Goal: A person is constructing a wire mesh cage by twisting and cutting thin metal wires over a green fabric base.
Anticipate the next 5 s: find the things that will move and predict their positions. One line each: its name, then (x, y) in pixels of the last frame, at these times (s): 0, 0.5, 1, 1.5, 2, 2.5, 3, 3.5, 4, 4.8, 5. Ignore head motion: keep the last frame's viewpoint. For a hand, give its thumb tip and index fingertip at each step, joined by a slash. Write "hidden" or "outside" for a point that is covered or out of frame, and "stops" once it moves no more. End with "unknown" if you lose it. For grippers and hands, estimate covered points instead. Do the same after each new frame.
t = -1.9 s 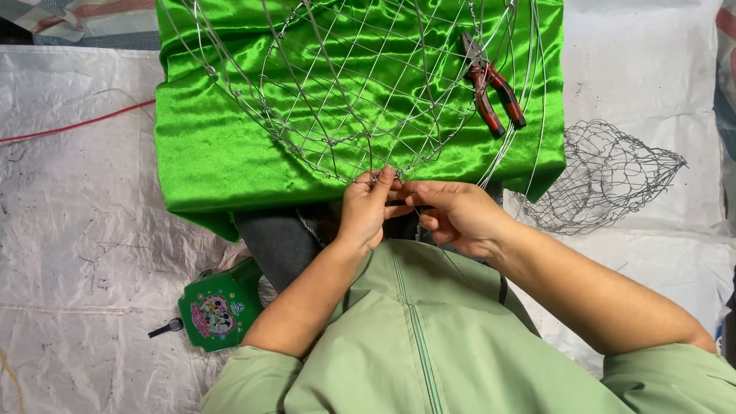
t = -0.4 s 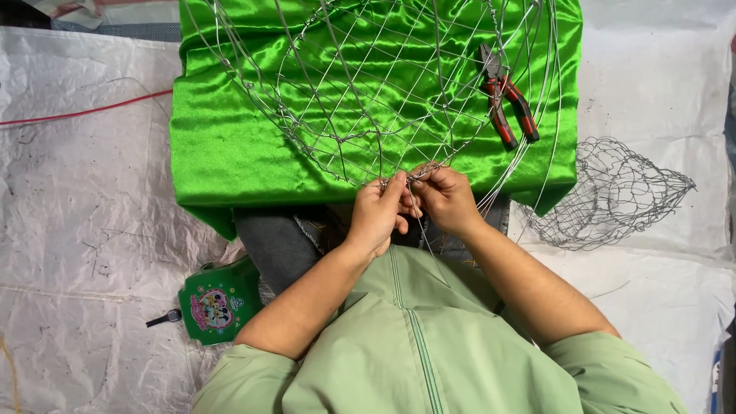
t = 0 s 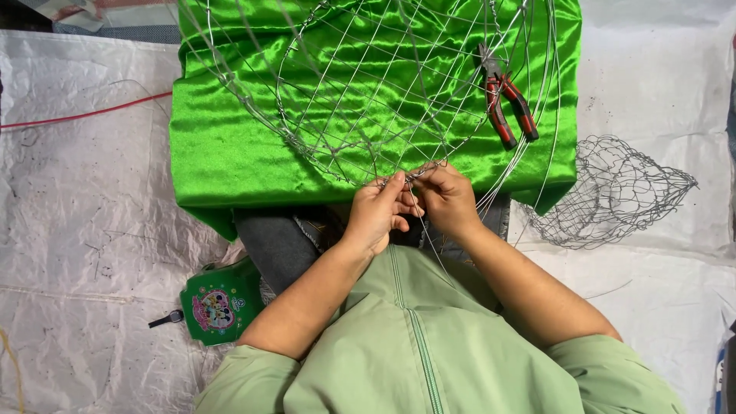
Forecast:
red and black pliers: (501, 92) (501, 92) (501, 92) (501, 92) (501, 92) (501, 92) (501, 92) (501, 92) (502, 82) (428, 216) (425, 212)
single thin wire strand: (430, 241) (423, 229) (442, 248) (450, 268) (449, 270) (455, 269) (461, 260) (431, 238) (421, 238) hidden hidden
left hand: (400, 171)/(405, 190) (402, 172)/(409, 192) (404, 175)/(412, 192) (406, 178)/(413, 193) (408, 179)/(414, 194) (395, 174)/(404, 194) (393, 170)/(404, 188) (392, 180)/(408, 186) (407, 193)/(405, 184) (406, 189)/(404, 179) (404, 188)/(404, 178)
right hand: (417, 183)/(413, 181) (425, 203)/(419, 189) (422, 191)/(419, 184) (414, 187)/(407, 184) (410, 182)/(406, 193) (416, 174)/(408, 178) (418, 174)/(410, 178) (517, 118)/(525, 80) (515, 104)/(520, 94) (440, 223)/(422, 223) (432, 217)/(419, 219)

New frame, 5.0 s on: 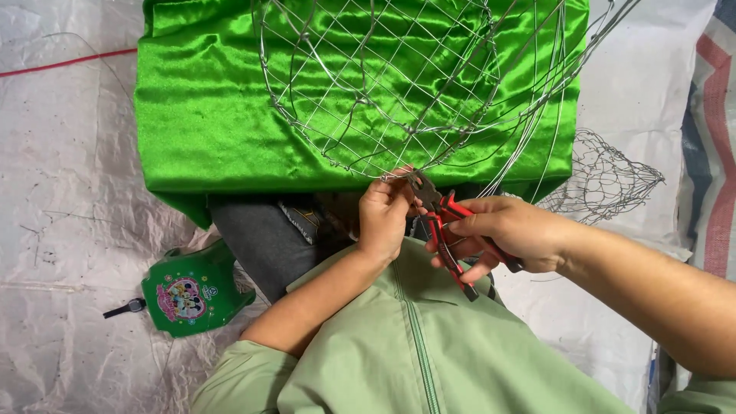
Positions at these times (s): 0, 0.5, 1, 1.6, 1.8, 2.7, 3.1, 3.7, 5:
large wire mesh cage: (385, 69) (384, 73) (382, 80) (385, 86) (388, 75) (383, 72) (380, 82) (378, 77) (371, 74)
red and black pliers: (449, 222) (445, 221) (449, 217) (448, 211) (451, 205) (445, 210) (442, 205) (435, 223) (433, 204)
left hand: (410, 184)/(409, 173) (399, 181)/(401, 176) (401, 184)/(404, 183) (407, 187)/(409, 194) (408, 185)/(414, 193) (388, 180)/(407, 204) (365, 178)/(395, 200) (387, 184)/(395, 171) (382, 176)/(385, 167)
right hand: (455, 226)/(433, 225) (453, 224)/(430, 224) (456, 214)/(439, 224) (453, 206)/(444, 217) (455, 202)/(446, 212) (446, 221)/(444, 233) (460, 221)/(448, 212) (445, 237)/(430, 233) (438, 213)/(429, 219)

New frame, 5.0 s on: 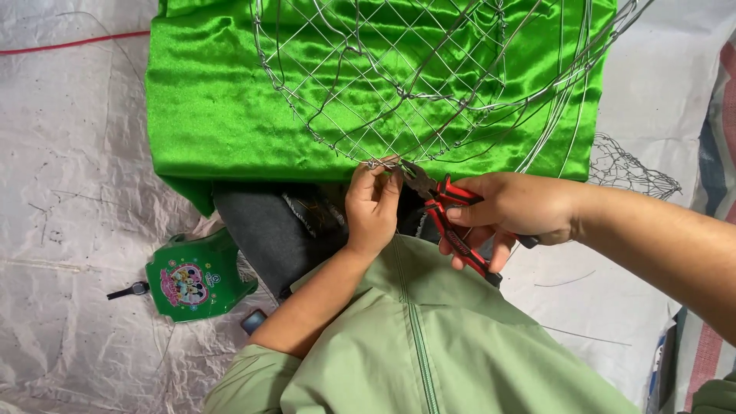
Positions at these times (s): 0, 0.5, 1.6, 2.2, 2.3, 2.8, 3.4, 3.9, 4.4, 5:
large wire mesh cage: (389, 63) (394, 66) (391, 78) (395, 82) (395, 81) (396, 85) (401, 85) (398, 91) (394, 95) (394, 99)
red and black pliers: (449, 205) (452, 202) (446, 208) (441, 207) (441, 204) (439, 194) (454, 227) (440, 219) (439, 220) (448, 224)
left hand: (394, 171)/(397, 161) (397, 169)/(403, 170) (389, 172)/(396, 194) (385, 173)/(403, 180) (385, 173)/(403, 178) (380, 172)/(397, 181) (391, 177)/(410, 196) (404, 179)/(413, 206) (403, 181)/(411, 208) (415, 200)/(411, 196)
right hand: (452, 213)/(440, 218) (457, 206)/(443, 217) (445, 222)/(453, 238) (456, 222)/(456, 215) (468, 208)/(463, 202) (479, 192)/(468, 171) (462, 257)/(456, 236) (439, 248)/(442, 206) (441, 246)/(442, 208) (455, 252)/(452, 215)

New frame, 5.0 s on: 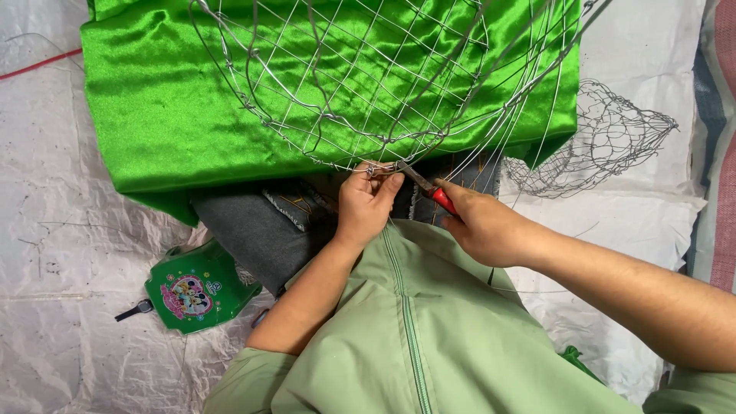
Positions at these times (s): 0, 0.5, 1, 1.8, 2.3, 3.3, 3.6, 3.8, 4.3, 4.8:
red and black pliers: (437, 195) (432, 211) (428, 222) (441, 186) (438, 177) (425, 187) (426, 188) (428, 189) (427, 189) (434, 185)
left hand: (400, 175)/(395, 171) (385, 162)/(396, 179) (380, 160)/(393, 182) (378, 162)/(391, 192) (379, 163)/(394, 193) (389, 159)/(403, 190) stops
right hand: (447, 224)/(440, 185) (441, 230)/(425, 222) (434, 232)/(408, 220) (455, 200)/(446, 181) (461, 181)/(454, 159) (433, 216)/(436, 166) (435, 211)/(438, 172) (435, 214)/(436, 175) (435, 212)/(429, 179) (451, 206)/(438, 176)

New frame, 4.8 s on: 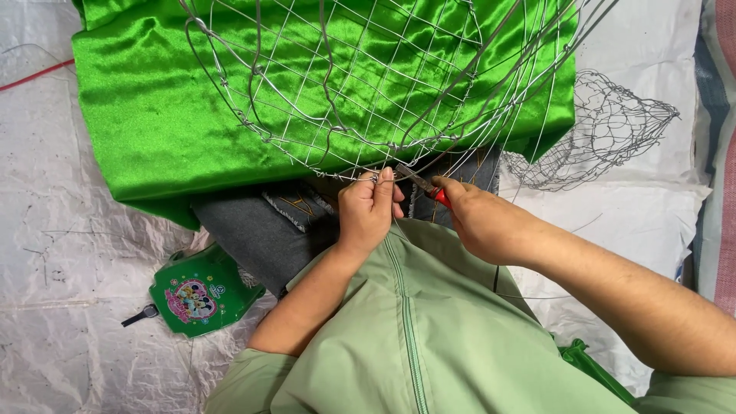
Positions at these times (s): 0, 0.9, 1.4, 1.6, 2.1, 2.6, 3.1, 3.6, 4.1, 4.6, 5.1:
large wire mesh cage: (351, 74) (349, 62) (348, 37) (351, 34) (324, 11) (337, 14) (344, 26) (333, 28) (347, 5) (347, 6) (334, 11)
red and black pliers: (435, 192) (485, 205) (669, 127) (722, 105) (478, 47) (534, 88) stops
single thin wire strand: (403, 232) (468, 288) (489, 301) (492, 304) (449, 275) (426, 255) (459, 260) (428, 209) (399, 162) (426, 173) (412, 170)
left hand: (391, 169)/(402, 201) (374, 161)/(392, 174) (353, 159)/(376, 165) (347, 160)/(370, 163) (336, 142)/(362, 149) (344, 139)/(369, 142) (377, 182)/(370, 195) (389, 203)/(414, 176) (386, 173)/(392, 173) (418, 188)/(400, 150) (380, 155)/(376, 142)
right hand: (454, 212)/(440, 181) (508, 215)/(487, 185) (728, 141)/(735, 117) (704, 113)/(722, 80) (470, 66)/(472, 12) (452, 284)/(438, 277) (526, 268)/(488, 281) (493, 158)/(521, 186) (393, 167)/(404, 138) (384, 173)/(390, 159) (402, 188)/(398, 185)

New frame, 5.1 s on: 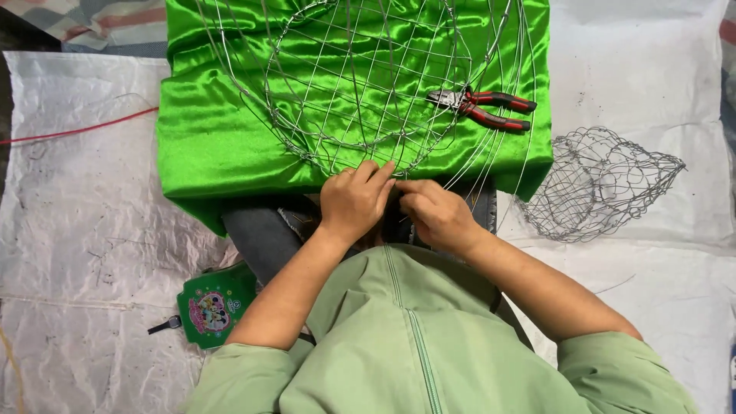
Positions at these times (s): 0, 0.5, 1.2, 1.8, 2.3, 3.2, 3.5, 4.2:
large wire mesh cage: (366, 78) (369, 75) (367, 66) (373, 60) (374, 50) (363, 43) (359, 43) outside
single thin wire strand: (414, 187) (548, 191) (408, 149) (396, 145) (408, 134) (395, 110) (389, 109) (341, 44)
left hand: (392, 177)/(389, 168) (389, 175)/(387, 172) (387, 172)/(381, 175) (387, 179)/(382, 175) (394, 109)/(356, 59) (380, 117)/(319, 63) (320, 123)/(225, 49) (224, 17)/outside
right hand: (404, 201)/(403, 199) (435, 201)/(449, 196) (405, 152)/(405, 152) (404, 153)/(395, 152) (408, 155)/(401, 152) (397, 123)/(389, 121) (398, 118)/(389, 113) (359, 60)/(347, 53)

